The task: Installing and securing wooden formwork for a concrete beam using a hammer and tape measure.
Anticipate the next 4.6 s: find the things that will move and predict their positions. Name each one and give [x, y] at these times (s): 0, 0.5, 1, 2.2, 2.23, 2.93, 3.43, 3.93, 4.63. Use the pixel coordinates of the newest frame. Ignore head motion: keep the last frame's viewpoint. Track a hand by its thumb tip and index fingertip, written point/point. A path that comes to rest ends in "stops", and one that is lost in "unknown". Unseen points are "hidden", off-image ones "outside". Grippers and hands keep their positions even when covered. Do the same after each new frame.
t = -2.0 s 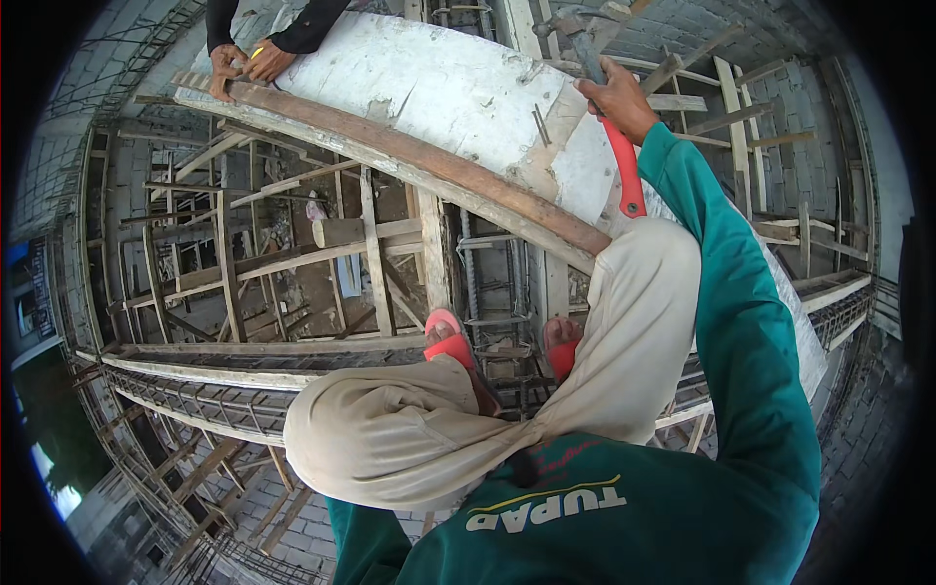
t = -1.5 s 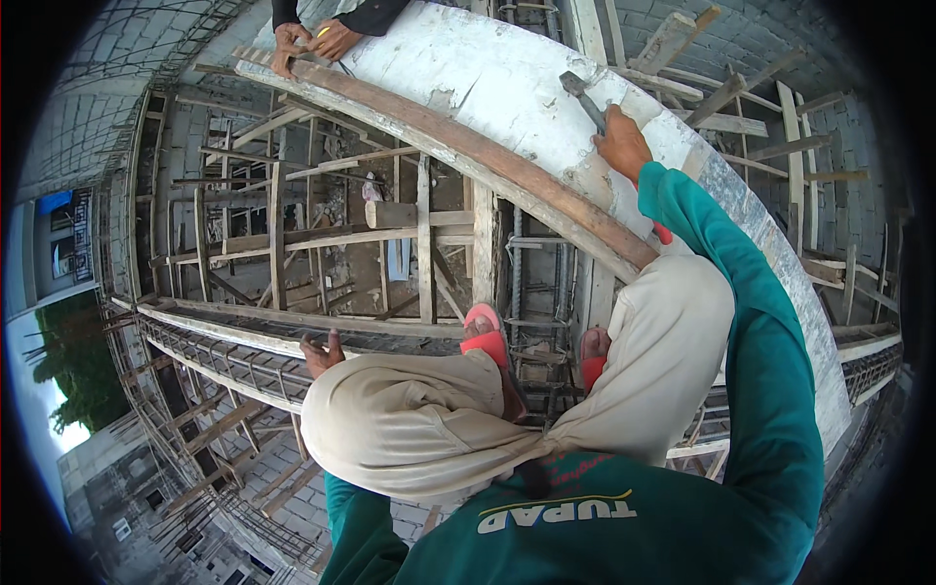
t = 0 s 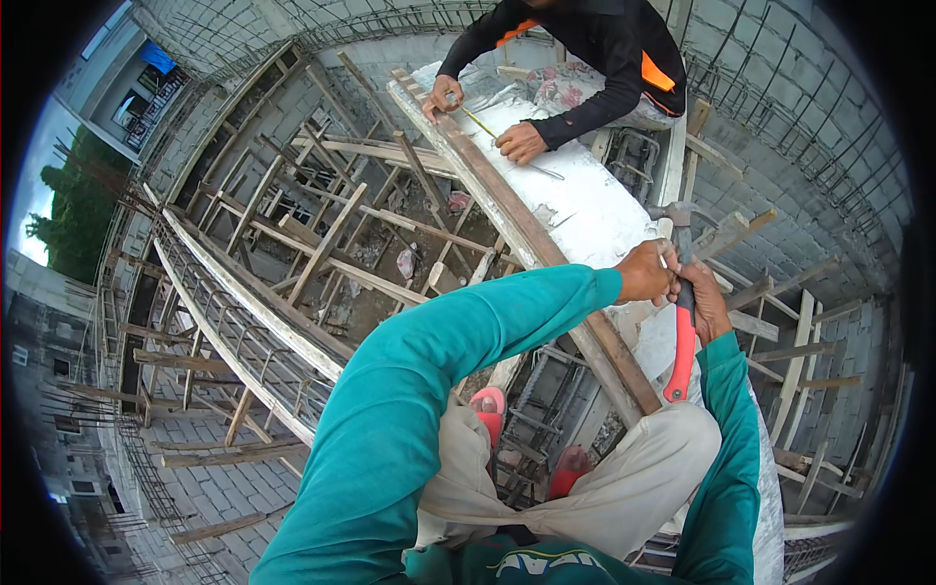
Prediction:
claw hammer with red grip: [686, 297] [692, 293] [716, 310] [677, 406] [678, 407] [660, 410] [662, 408] stops
long brown wooden strip: [611, 344] [611, 344] [611, 344] [611, 344] [611, 344] [624, 354] [631, 355] [633, 355] [638, 360]
small bunch of steel nails: [663, 260] [677, 252] hidden hidden hidden [594, 304] [597, 300] [598, 306] [609, 312]
left hand: [675, 275]/[672, 268] [684, 259]/[684, 261] [630, 295]/[622, 291] [598, 316]/[592, 305] [597, 317]/[591, 306] [596, 320]/[589, 312] [598, 320]/[590, 314] [593, 320]/[584, 313] [608, 327]/[597, 320]
right hand: [676, 263]/[671, 259] [694, 257]/[687, 258] [703, 296]/[701, 285] [662, 405]/[668, 407] [662, 404]/[669, 405] [644, 410]/[654, 409] [646, 408]/[656, 406] [647, 409]/[659, 409] [656, 403]/[665, 408]

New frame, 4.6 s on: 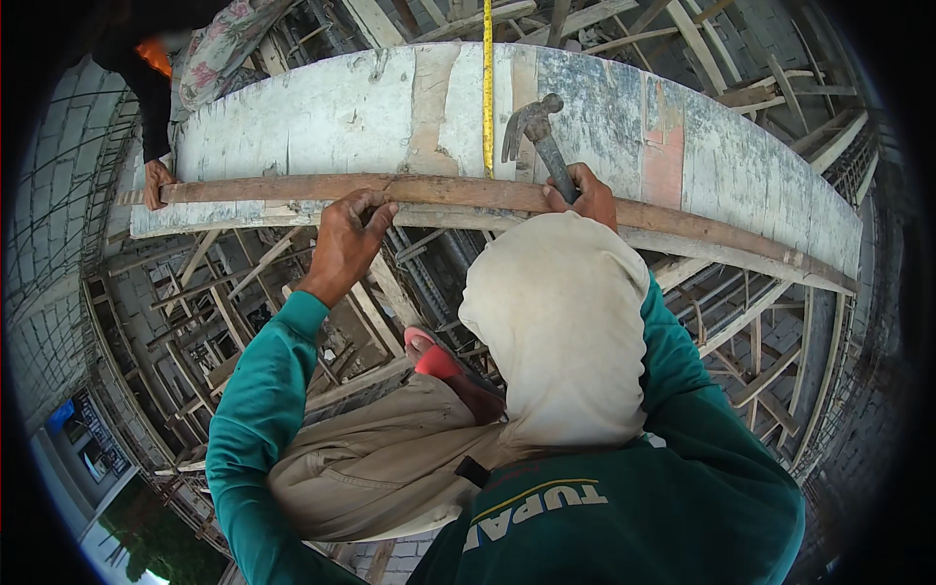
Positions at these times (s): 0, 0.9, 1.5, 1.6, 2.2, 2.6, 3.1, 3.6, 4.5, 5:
claw hammer with red grip: [565, 181] [570, 179] [567, 178] [566, 179] [557, 181] [560, 182] [561, 198] [545, 211] [583, 182] [549, 225]
steel nail: hidden [443, 161] hidden hidden hidden hidden [424, 194] [440, 206] [427, 196] [435, 194]
small bunch of steel nails: [383, 190] [432, 135] [430, 158] [428, 159] [426, 160] [432, 156] [433, 163] [449, 218] [438, 213] [364, 137]
left hand: [396, 206]/[387, 206] [436, 140]/[435, 148] [438, 169]/[439, 176] [438, 172]/[440, 177] [435, 178]/[436, 182] [434, 174]/[435, 179] [448, 179]/[444, 178] [462, 192]/[458, 183] [442, 191]/[439, 176] [378, 146]/[373, 145]
right hand: [549, 191]/[567, 184] [556, 188]/[565, 184] [554, 189]/[564, 185] [553, 188]/[563, 184] [548, 192]/[563, 188] [549, 193]/[560, 186] [552, 205]/[560, 209] [534, 216]/[544, 215] [562, 191]/[569, 198] [543, 224]/[560, 242]

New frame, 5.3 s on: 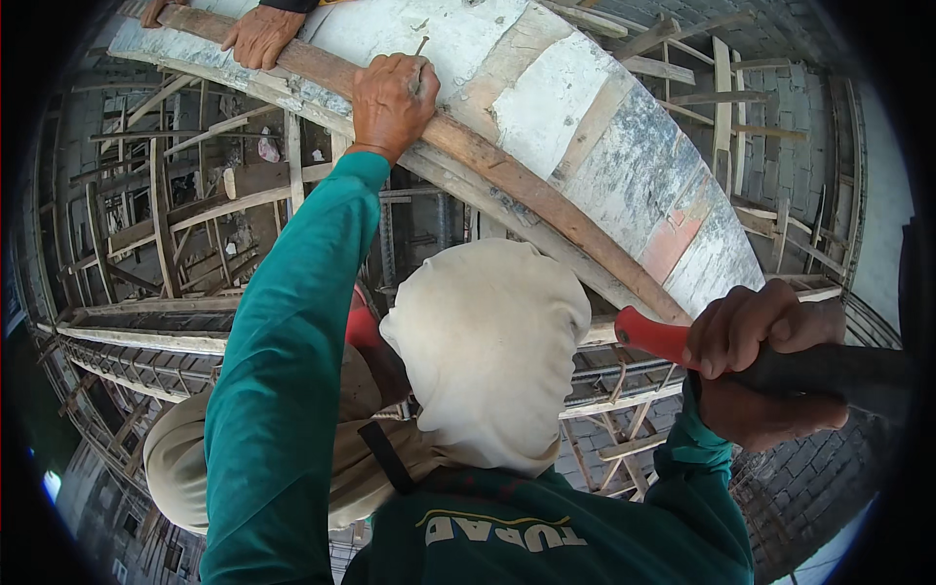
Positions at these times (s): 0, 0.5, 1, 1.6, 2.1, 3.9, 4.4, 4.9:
claw hammer with red grip: [782, 366] [797, 394] [762, 380] [565, 258] [560, 264] [561, 255] [549, 250] [549, 243]
right hand: [830, 409]/[756, 318] [839, 441]/[788, 335] [783, 394]/[709, 317] [605, 273]/[571, 282] [576, 274]/[561, 281] [611, 291]/[595, 271] [600, 284]/[591, 269] [587, 290]/[574, 257]

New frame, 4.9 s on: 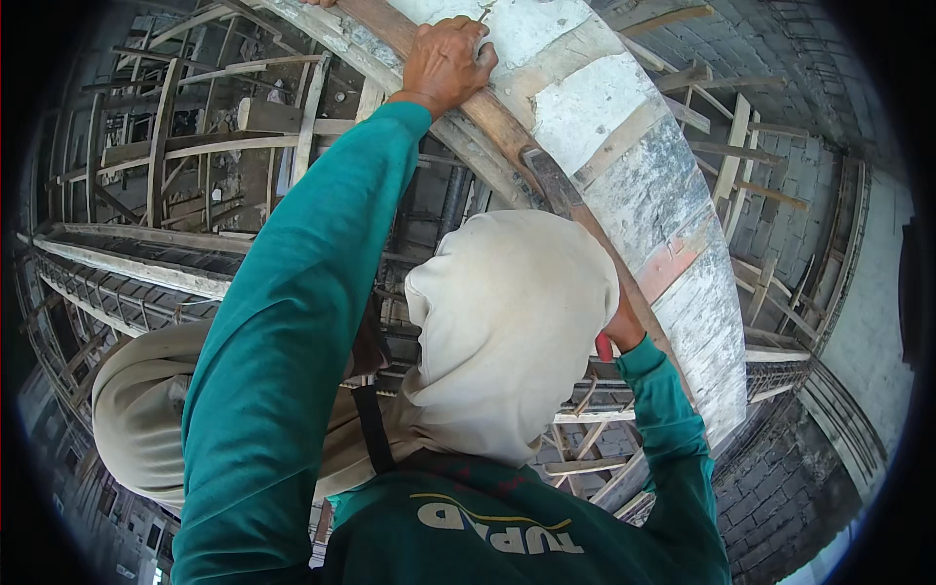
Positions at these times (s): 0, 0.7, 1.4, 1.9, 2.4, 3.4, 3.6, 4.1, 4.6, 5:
claw hammer with red grip: [570, 227] [591, 143] [580, 141] [587, 130] [470, 118] [433, 2] outside [437, 7] [424, 13] [437, 8]
small bunch of steel nails: [483, 18] [472, 10] outside outside hidden hidden hidden hidden hidden hidden
left hand: [481, 42]/[475, 30] [449, 26]/[451, 6] outside outside unknown
right hand: [602, 279]/[591, 247] [562, 150]/[575, 150] [554, 146]/[570, 151] [562, 134]/[576, 144] [477, 134]/[496, 130] [396, 18]/outside [396, 33]/outside [401, 33]/outside [398, 45]/[436, 4] [413, 40]/outside

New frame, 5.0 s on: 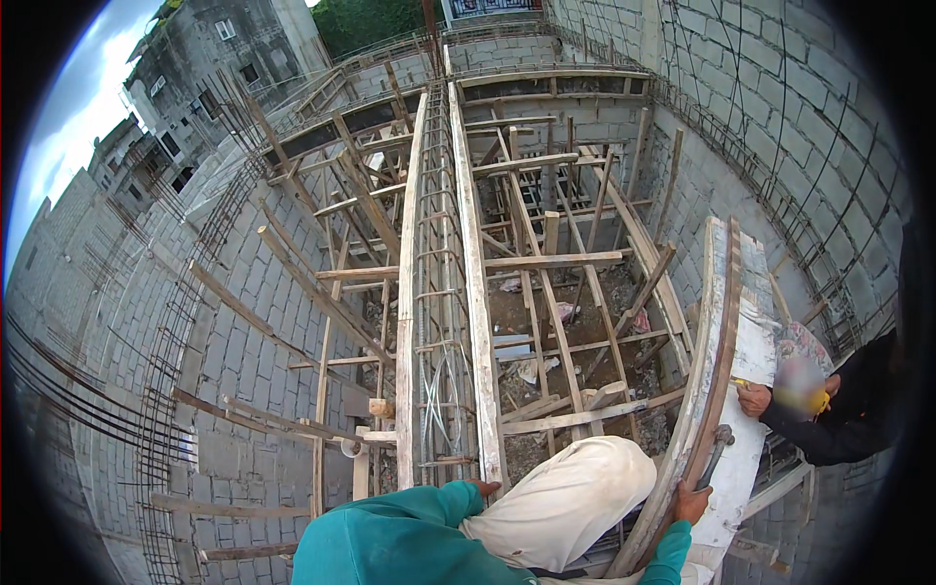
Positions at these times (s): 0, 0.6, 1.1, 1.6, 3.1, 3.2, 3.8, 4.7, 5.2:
left hand: [502, 483]/[485, 493] [494, 500]/[490, 483] [502, 498]/[501, 482] [498, 500]/[501, 486] [519, 486]/[521, 475] [519, 486]/[522, 475] [647, 427]/[633, 403] [714, 405]/[685, 393] [710, 402]/[686, 394]

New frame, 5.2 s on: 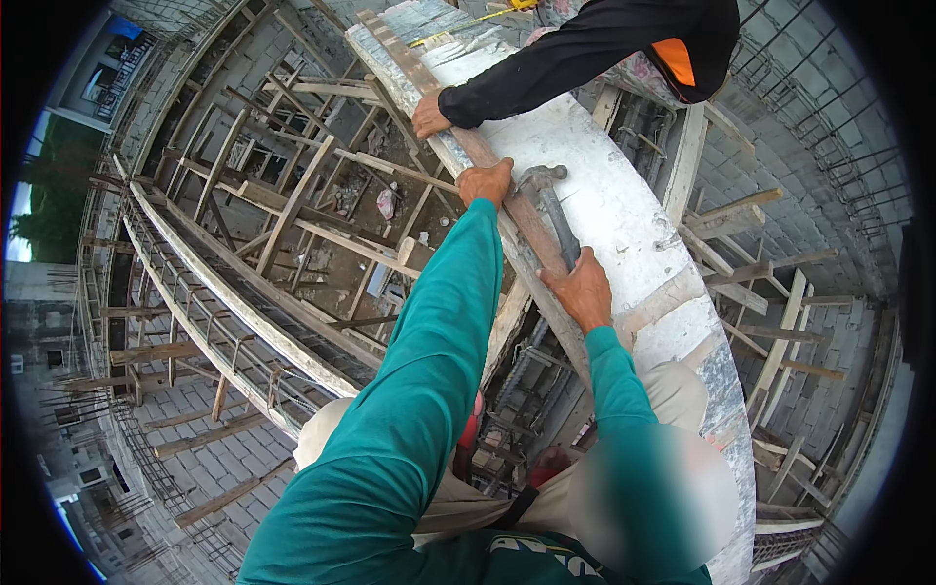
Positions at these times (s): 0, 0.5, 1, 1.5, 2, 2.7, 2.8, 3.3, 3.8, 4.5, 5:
claw hammer with red grip: [570, 249] [570, 248] [570, 248] [572, 252] [582, 234] [525, 159] [533, 147] [547, 145] [564, 180] [603, 211] [599, 205]
left hand: [504, 162]/[477, 179] [508, 163]/[469, 182] [508, 163]/[471, 186] [509, 166]/[458, 185] [511, 167]/[473, 185] [503, 172]/[480, 187] [509, 169]/[485, 184] [509, 171]/[485, 185] [506, 171]/[481, 185] [509, 173]/[484, 188] [501, 170]/[470, 186]
right hand: [544, 274]/[579, 263] [545, 274]/[580, 264] [544, 274]/[578, 266] [548, 262]/[581, 265] [573, 243]/[589, 246] [513, 139]/[513, 161] [528, 124]/[520, 143] [542, 122]/[534, 140] [550, 181]/[556, 187] [593, 218]/[601, 221] [588, 212]/[596, 218]

